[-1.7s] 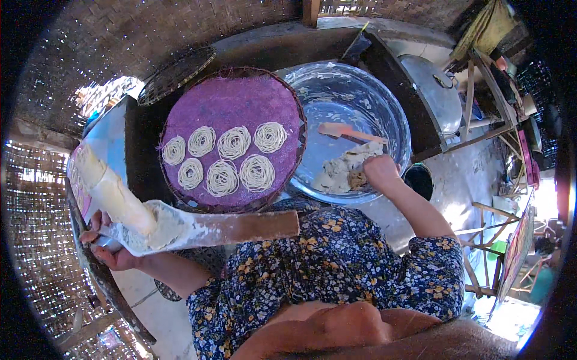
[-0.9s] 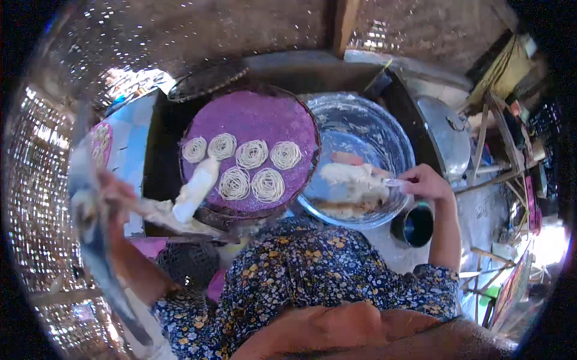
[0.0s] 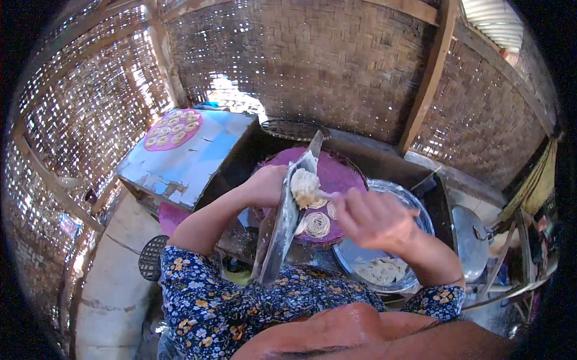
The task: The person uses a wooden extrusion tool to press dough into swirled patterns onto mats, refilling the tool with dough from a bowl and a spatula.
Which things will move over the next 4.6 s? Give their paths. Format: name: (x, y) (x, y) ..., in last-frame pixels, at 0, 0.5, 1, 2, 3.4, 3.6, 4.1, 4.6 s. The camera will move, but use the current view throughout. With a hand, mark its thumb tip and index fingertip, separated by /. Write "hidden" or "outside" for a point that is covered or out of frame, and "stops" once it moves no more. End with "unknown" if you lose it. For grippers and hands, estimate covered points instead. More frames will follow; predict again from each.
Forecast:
wooden press half with metal dough cylinder: (290, 202) (282, 200) (286, 197) (292, 195) (336, 172) (309, 144) (258, 130) (290, 183)
wooden press half with dough-coated plunger: (264, 236) (258, 231) (260, 235) (266, 237) (340, 219) (330, 207) (317, 192) (371, 184)
dough-covered spatula: (326, 195) (346, 188) (341, 193) (320, 190) (369, 177) (388, 227) (396, 273) hidden
left hand: (298, 198)/(299, 180) (288, 196)/(284, 184) (294, 198)/(300, 184) (295, 199)/(292, 183) (346, 173)/(350, 162) (323, 151)/(325, 138) (273, 147)/(279, 129) (299, 201)/(310, 169)
right hand: (356, 211)/(354, 199) (393, 198)/(395, 187) (372, 205)/(371, 194) (339, 200)/(348, 195) (390, 201)/(399, 195) (403, 236)/(408, 229) (380, 260)/(381, 243) (386, 209)/(379, 164)

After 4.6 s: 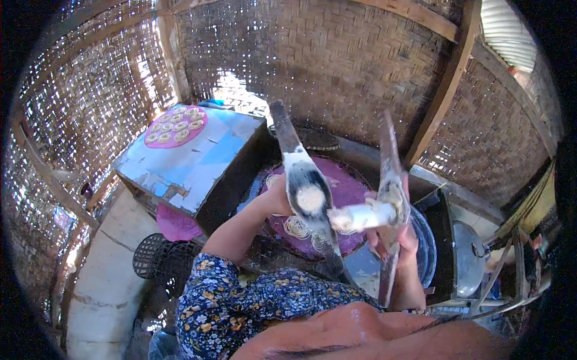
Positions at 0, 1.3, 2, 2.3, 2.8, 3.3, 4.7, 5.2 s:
wooden press half with metal dough cylinder: (308, 195) (256, 236) (219, 225) (222, 223) (272, 222) (324, 219) (313, 213) (297, 202)
wooden press half with dough-coated plunger: (393, 205) (222, 208) (186, 221) (188, 221) (241, 197) (366, 188) (340, 195) (316, 186)
round purple mat: (325, 202) (320, 211) (330, 207) (327, 204) (304, 206) stops
round woven bamboo tray: (325, 205) (320, 213) (328, 208) (326, 206) (304, 208) stops
left hand: (316, 214)/(329, 183) (235, 228)/(235, 196) (205, 259)/(200, 226) (206, 255)/(201, 222) (251, 231)/(245, 196) (283, 182)/(316, 145) (264, 143)/(283, 138) (235, 144)/(256, 134)
right hand: (408, 233)/(400, 184) (380, 208)/(382, 205) (359, 272)/(356, 275) (382, 234)/(380, 229) (365, 272)/(360, 269) (367, 252)/(347, 240) (387, 242)/(367, 233) (383, 243)/(359, 234)

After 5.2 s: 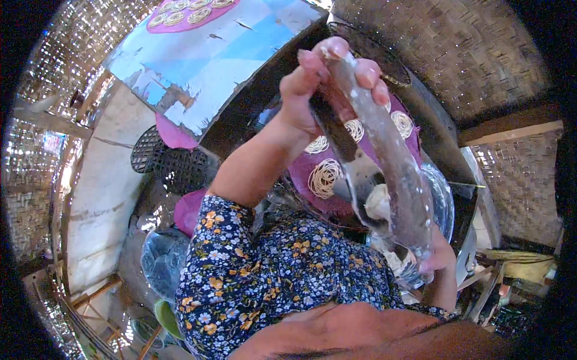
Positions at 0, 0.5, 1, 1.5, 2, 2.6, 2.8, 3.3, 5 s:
wooden press half with metal dough cylinder: (362, 184) (357, 178) (368, 184) (379, 165) (387, 179) (379, 165) (398, 161) (402, 165) (413, 167)
wooden press half with dough-coated plunger: (399, 175) (396, 170) (402, 187) (409, 175) (432, 179) (406, 163) (427, 166) (433, 174) (439, 177)
left hand: (284, 52)/(333, 46) (228, 42)/(284, 36) (358, 128)/(373, 134) (342, 160)/(343, 158) (346, 10)/(435, 34) (342, 43)/(369, 61) (347, 36)/(379, 57) (337, 25)/(377, 53) (390, 74)/(416, 85)
right hand: (425, 268)/(402, 224) (413, 267)/(398, 222) (418, 276)/(403, 237) (413, 258)/(404, 219) (423, 252)/(404, 212) (418, 220)/(402, 202) (434, 228)/(418, 212) (436, 239)/(426, 215) (440, 241)/(423, 222)

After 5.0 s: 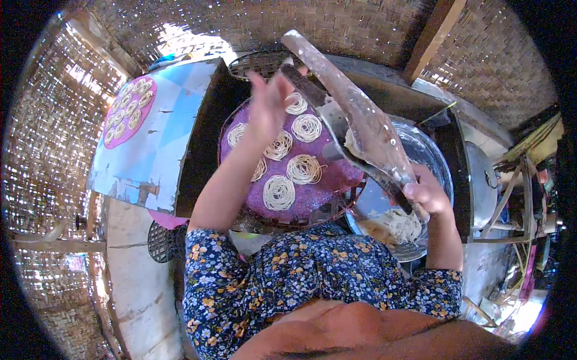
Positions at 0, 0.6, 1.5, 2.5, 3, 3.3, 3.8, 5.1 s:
wooden press half with metal dough cylinder: (340, 139) (340, 147) (341, 138) (350, 146) (370, 138) (311, 146) (224, 188) (214, 205)
wooden press half with dough-coated plunger: (371, 130) (359, 134) (369, 134) (373, 145) (392, 134) (327, 129) (194, 182) (183, 194)
left hand: (270, 81)/(299, 72) (267, 61)/(302, 49) (244, 51)/(288, 35) (360, 144)/(363, 143) (329, 173)/(337, 143) (332, 157)/(332, 124) (196, 166)/(213, 149) (177, 173)/(202, 158)
right hand: (407, 189)/(388, 180) (391, 167)/(384, 184) (411, 179)/(401, 164) (406, 191)/(400, 183) (415, 180)/(408, 180) (369, 177)/(363, 169) (361, 165)/(358, 159) (355, 172)/(356, 168)

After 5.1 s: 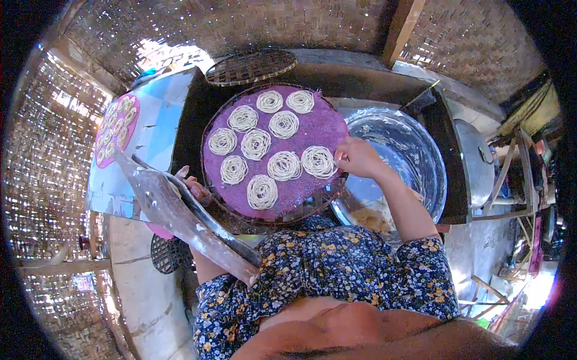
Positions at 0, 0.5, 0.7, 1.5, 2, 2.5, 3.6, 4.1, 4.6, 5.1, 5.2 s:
wooden press half with metal dough cylinder: (200, 213) (198, 216) (197, 214) (268, 176) (319, 151) (325, 149) (324, 153) (325, 135) (346, 126) (288, 153) (273, 175)
wooden press half with dough-coated plunger: (170, 207) (167, 210) (168, 207) (201, 184) (343, 135) (335, 133) (347, 141) (349, 133) (364, 112) (302, 125) (260, 165)
left hand: (161, 188)/(183, 170) (170, 194)/(183, 173) (165, 193)/(181, 173) (239, 179)/(221, 151) (248, 56)/(287, 41) (244, 75)/(278, 58) (221, 69)/(264, 45) (328, 97)/(351, 115) (328, 130)/(330, 124) (292, 159)/(280, 127) (270, 170)/(254, 146)
right hand: (339, 163)/(340, 159) (337, 151)/(336, 149) (342, 150)/(340, 144) (341, 201)/(340, 205) (392, 163)/(369, 188) (377, 158)/(378, 178) (390, 172)/(386, 170) (391, 173)/(391, 174) (394, 155)/(391, 159) (349, 179)/(339, 174) (323, 194)/(314, 187)

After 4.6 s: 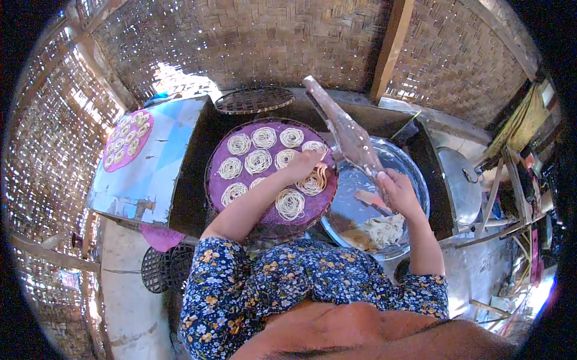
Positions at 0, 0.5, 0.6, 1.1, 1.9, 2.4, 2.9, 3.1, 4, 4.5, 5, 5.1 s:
wooden press half with metal dough cylinder: (338, 151) (287, 170) (273, 190) (226, 258) (242, 236) (242, 236) (242, 236) (242, 236) hidden hidden hidden hidden
wooden press half with dough-coated plunger: (353, 139) (300, 149) (262, 181) (223, 242) hidden hidden hidden hidden hidden hidden hidden hidden
round purple mat: (272, 174) (272, 174) (272, 174) (274, 172) (273, 173) (274, 173) (277, 169) (271, 176) (161, 162) (149, 132) stops
round woven bamboo tray: (271, 178) (271, 178) (271, 178) (271, 178) (271, 178) (272, 180) (266, 176) (247, 175) (121, 160) (196, 156) (169, 157) (180, 165)
left hand: (323, 159)/(325, 155) (290, 180)/(282, 150) (271, 187)/(258, 165) (227, 260)/(224, 259) (207, 195)/(202, 192) (218, 170)/(212, 171) (223, 161)/(223, 153) (211, 160)/(214, 149) (118, 166)/(121, 158) (130, 123)/(125, 118) (82, 190)/(79, 187) (104, 225)/(105, 225)
right hand: (379, 175)/(378, 181) (339, 193)/(331, 193) (316, 207)/(308, 204) (337, 164)/(341, 164) (335, 160)/(339, 159) (337, 166)/(335, 157) (344, 167)/(341, 153) (346, 170)/(344, 155) (200, 120)/(202, 110) (221, 116)/(222, 107) (255, 128)/(262, 117) (269, 130)/(281, 120)

